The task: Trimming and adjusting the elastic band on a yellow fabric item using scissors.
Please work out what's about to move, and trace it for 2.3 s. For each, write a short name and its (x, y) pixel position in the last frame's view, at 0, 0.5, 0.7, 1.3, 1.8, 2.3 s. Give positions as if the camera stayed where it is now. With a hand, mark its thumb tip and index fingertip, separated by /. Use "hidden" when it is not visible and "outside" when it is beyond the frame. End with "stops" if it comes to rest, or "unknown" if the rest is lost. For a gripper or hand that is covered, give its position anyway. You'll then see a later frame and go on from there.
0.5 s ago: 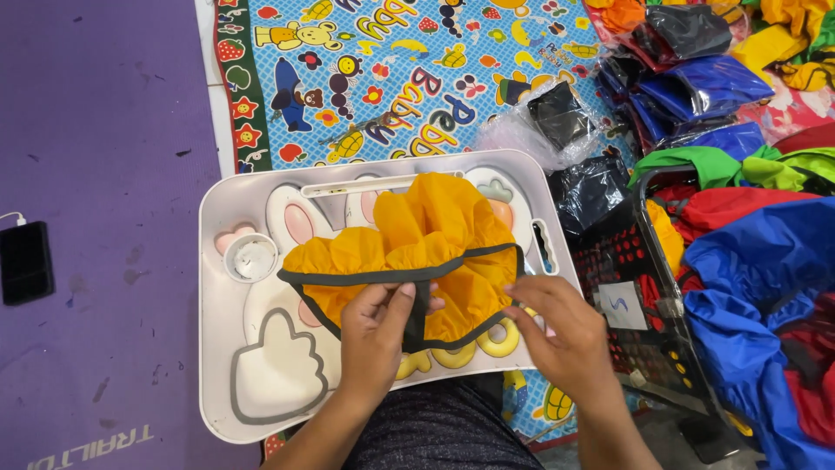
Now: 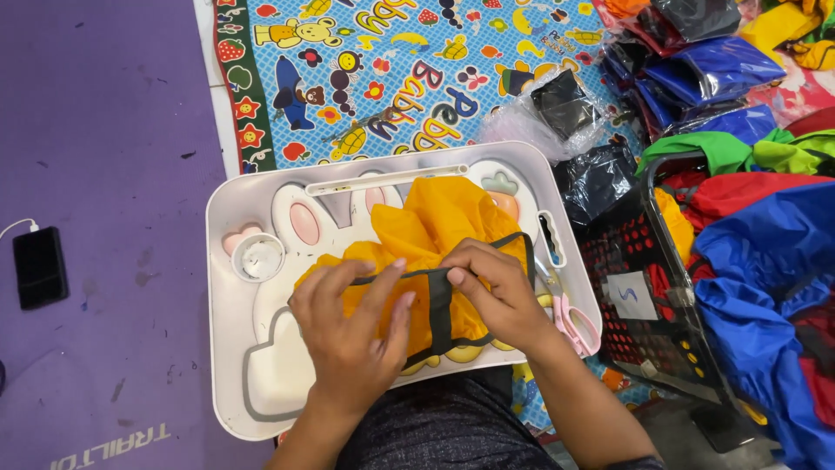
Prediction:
yellow fabric cover with dark elastic trim: (431, 261) (440, 257) (446, 267) (446, 292) (457, 302) (458, 304)
left hand: (404, 293)/(391, 268) (421, 278)/(431, 268) (421, 298)/(439, 293) (448, 306)/(445, 294) (444, 289)/(437, 279) (449, 277)/(441, 268)
right hand: (453, 276)/(445, 277) (453, 281)/(457, 265) (456, 282)/(447, 268) (439, 253)/(438, 251) (582, 311)/(591, 303) (570, 346)/(579, 331)

